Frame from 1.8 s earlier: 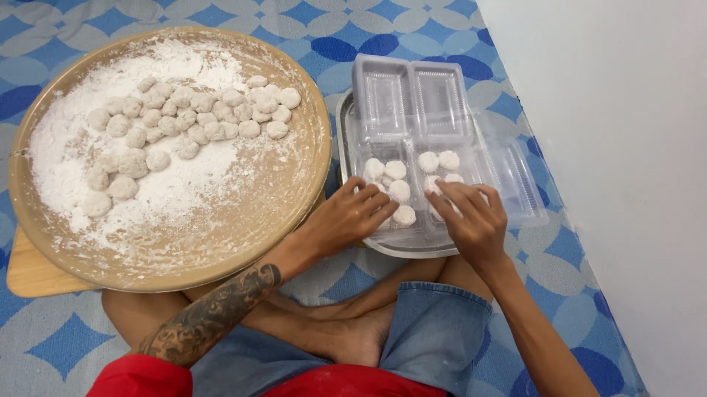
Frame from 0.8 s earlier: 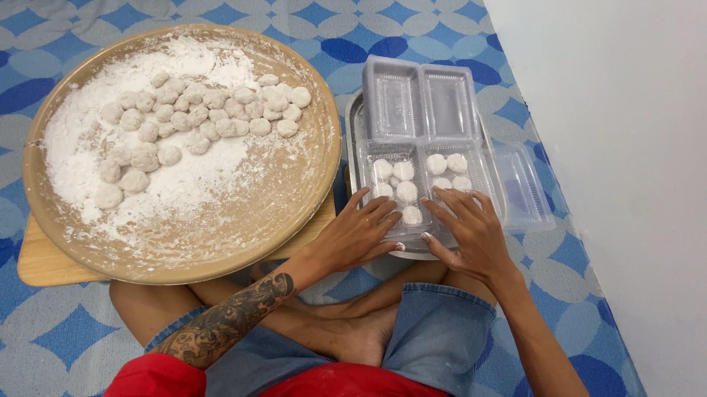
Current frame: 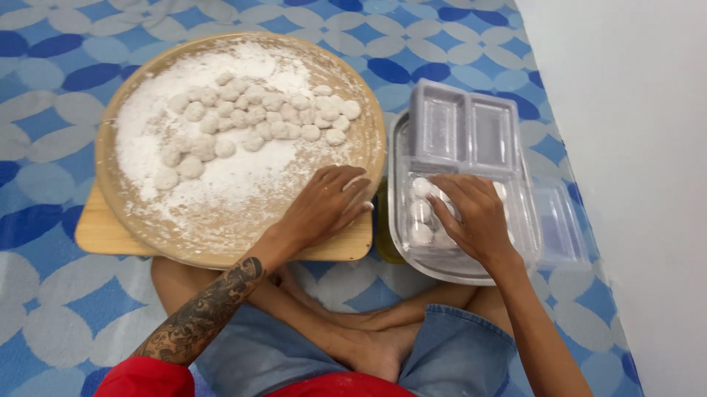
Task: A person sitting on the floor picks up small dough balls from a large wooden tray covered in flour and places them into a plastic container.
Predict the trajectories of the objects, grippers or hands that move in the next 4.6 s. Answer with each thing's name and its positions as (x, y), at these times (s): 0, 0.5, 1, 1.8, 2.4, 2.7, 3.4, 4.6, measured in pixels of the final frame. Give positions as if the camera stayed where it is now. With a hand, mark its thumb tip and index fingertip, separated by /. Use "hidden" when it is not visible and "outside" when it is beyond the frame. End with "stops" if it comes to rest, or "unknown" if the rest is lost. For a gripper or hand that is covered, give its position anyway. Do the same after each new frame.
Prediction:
floured dough ball: (279, 130) hidden hidden (396, 170) (417, 177) stops
floured dough ball: (310, 132) (310, 132) (310, 132) (310, 132) (310, 132) (321, 135) (332, 139) (334, 133)
left hand: (368, 205)/(368, 180) (271, 146)/(285, 127) (286, 147)/(288, 129) (393, 175)/(392, 161) (374, 175)/(379, 164) (307, 147)/(318, 132) (311, 144)/(315, 136) (322, 134)/(325, 122)
right hand: (433, 196)/(428, 179) (314, 144)/(311, 133) (313, 144)/(310, 136) (395, 176)/(405, 163) (428, 176)/(429, 167) (374, 163)/(371, 148) (339, 152)/(336, 137) (326, 143)/(332, 124)

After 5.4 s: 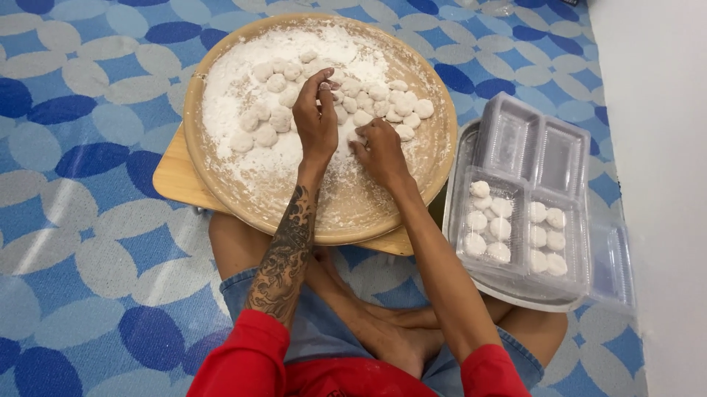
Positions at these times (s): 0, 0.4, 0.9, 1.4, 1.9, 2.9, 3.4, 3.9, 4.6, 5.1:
floured dough ball: (358, 137) (356, 133) (354, 128) (354, 137) (359, 131) (508, 187) (508, 191) stops
floured dough ball: (370, 118) (370, 118) (370, 118) (370, 118) (370, 118) (370, 118) (370, 118) (360, 118) (370, 123) (386, 125)
left hand: (325, 87)/(334, 70) (324, 87)/(333, 69) (324, 85)/(333, 68) (326, 83)/(334, 69) (334, 88)/(344, 78) (461, 183)/(471, 177) (422, 162)/(427, 155) (357, 141)/(361, 119) (365, 126)/(367, 112) (358, 126)/(386, 124)
right hand: (352, 147)/(358, 144) (339, 152)/(338, 146) (366, 130)/(359, 117) (351, 144)/(347, 137) (349, 139)/(359, 121) (498, 189)/(514, 180) (489, 176)/(496, 167) (376, 134)/(377, 118) (380, 125)/(376, 114) (387, 126)/(393, 115)

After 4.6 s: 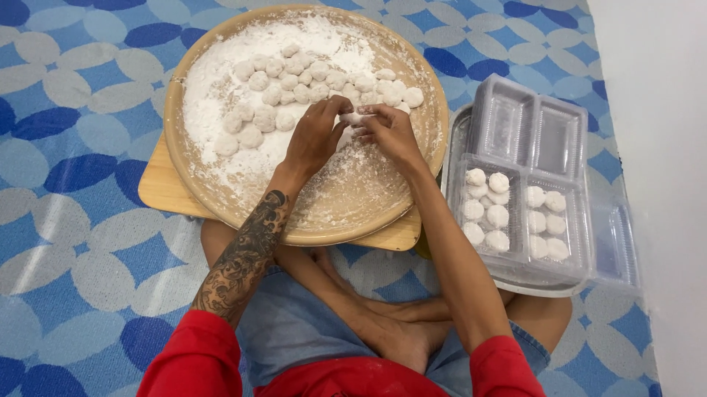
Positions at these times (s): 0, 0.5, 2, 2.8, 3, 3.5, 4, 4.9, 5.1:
floured dough ball: (352, 118) (368, 120) (471, 197) stops
floured dough ball: (316, 119) (316, 119) (316, 119) (316, 119) (316, 119) (323, 119) (328, 113) stops
left hand: (347, 122)/(349, 108) (339, 122)/(366, 118) (441, 184)/(448, 171) (300, 131)/(306, 108) (303, 129)/(308, 104) (322, 125)/(316, 112) (327, 122)/(324, 103) (327, 121)/(322, 109) (325, 117)/(324, 104)
right hand: (363, 120)/(359, 109) (370, 121)/(376, 109) (474, 201)/(481, 191) (336, 135)/(336, 122) (334, 134)/(336, 122) (327, 128)/(332, 109) (334, 116)/(337, 102) (334, 118)/(341, 102) (330, 122)/(335, 106)

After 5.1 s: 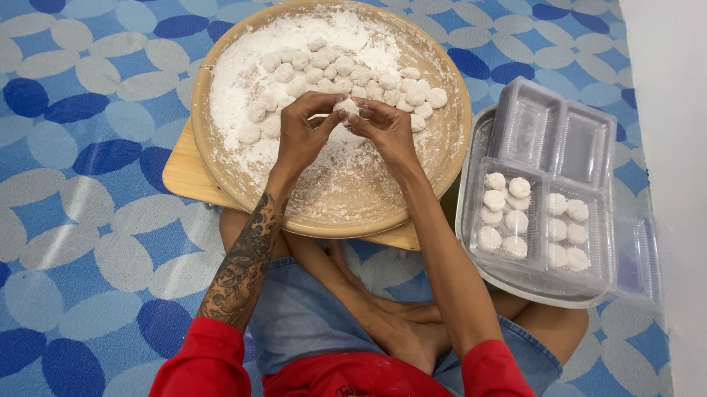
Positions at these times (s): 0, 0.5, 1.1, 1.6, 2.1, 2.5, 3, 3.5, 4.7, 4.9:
floured dough ball: (347, 108) (353, 108) (349, 107) (369, 115) (500, 171) (515, 205) stops
floured dough ball: (311, 119) (311, 119) (311, 119) (311, 119) (311, 119) (311, 119) (311, 119) hidden (356, 126) (358, 125)
left hand: (344, 111)/(343, 98) (347, 114)/(345, 108) (345, 114)/(343, 99) (362, 121)/(359, 111) (488, 178)/(494, 163) (500, 201)/(506, 194) (477, 189)/(482, 186) (313, 130)/(331, 112) (354, 129)/(353, 115) (352, 129)/(353, 118)
right hand: (348, 117)/(354, 101) (353, 113)/(360, 96) (349, 119)/(358, 101) (367, 120)/(375, 105) (495, 177)/(507, 163) (518, 206)/(520, 197) (503, 193)/(506, 184) (368, 145)/(367, 136) (359, 130)/(363, 112) (359, 136)/(365, 111)

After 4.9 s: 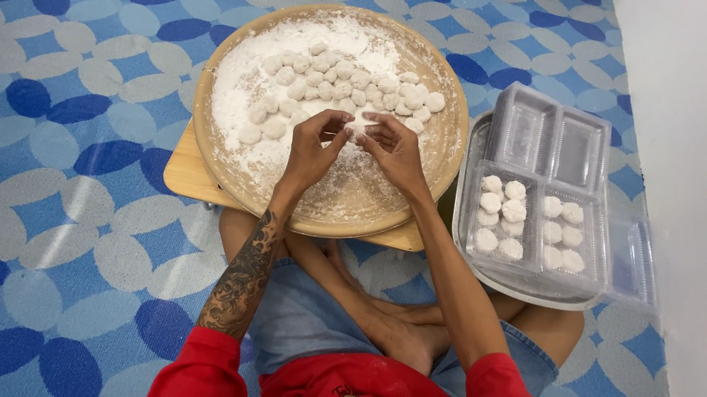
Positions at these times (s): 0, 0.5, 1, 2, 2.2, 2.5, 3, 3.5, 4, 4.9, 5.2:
floured dough ball: (357, 127) (360, 131) (360, 130) (491, 217) (489, 218) stops
floured dough ball: (299, 118) (299, 118) (299, 118) (299, 118) (299, 118) (299, 118) (313, 121) (326, 124) (340, 128) (344, 126) (347, 124)
left hand: (351, 130)/(352, 119) (353, 135)/(352, 124) (353, 135)/(353, 122) (477, 220)/(485, 208) (475, 223)/(482, 215) (469, 213)/(477, 206) (339, 137)/(351, 123) (299, 134)/(302, 110) (345, 130)/(353, 109) (339, 128)/(336, 106) (342, 130)/(340, 118)
right hand: (357, 138)/(363, 113) (362, 130)/(371, 113) (356, 138)/(364, 120) (489, 223)/(495, 207) (488, 225)/(494, 213) (494, 219)/(498, 210) (378, 151)/(377, 141) (348, 134)/(345, 122) (344, 118)/(339, 117) (349, 128)/(355, 117) (351, 127)/(359, 118)

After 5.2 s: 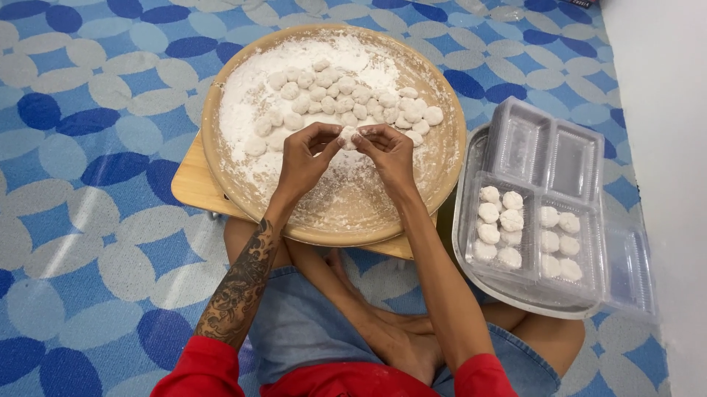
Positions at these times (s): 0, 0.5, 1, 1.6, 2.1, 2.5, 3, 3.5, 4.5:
floured dough ball: (349, 136) (345, 134) (350, 136) (349, 139) (391, 141) (500, 214) (510, 237) stops
left hand: (343, 141)/(342, 130) (341, 139)/(340, 126) (343, 142)/(339, 132) (344, 140)/(344, 130) (386, 147)/(387, 132) (486, 213)/(493, 202) (478, 221)/(483, 216) (428, 196)/(433, 192) (408, 151)/(415, 138)
right hand: (352, 138)/(360, 129) (345, 144)/(352, 126) (349, 142)/(359, 125) (345, 145)/(351, 128) (390, 151)/(398, 130) (502, 222)/(508, 206) (521, 240)/(518, 222) (502, 246)/(497, 232) (425, 152)/(430, 152)

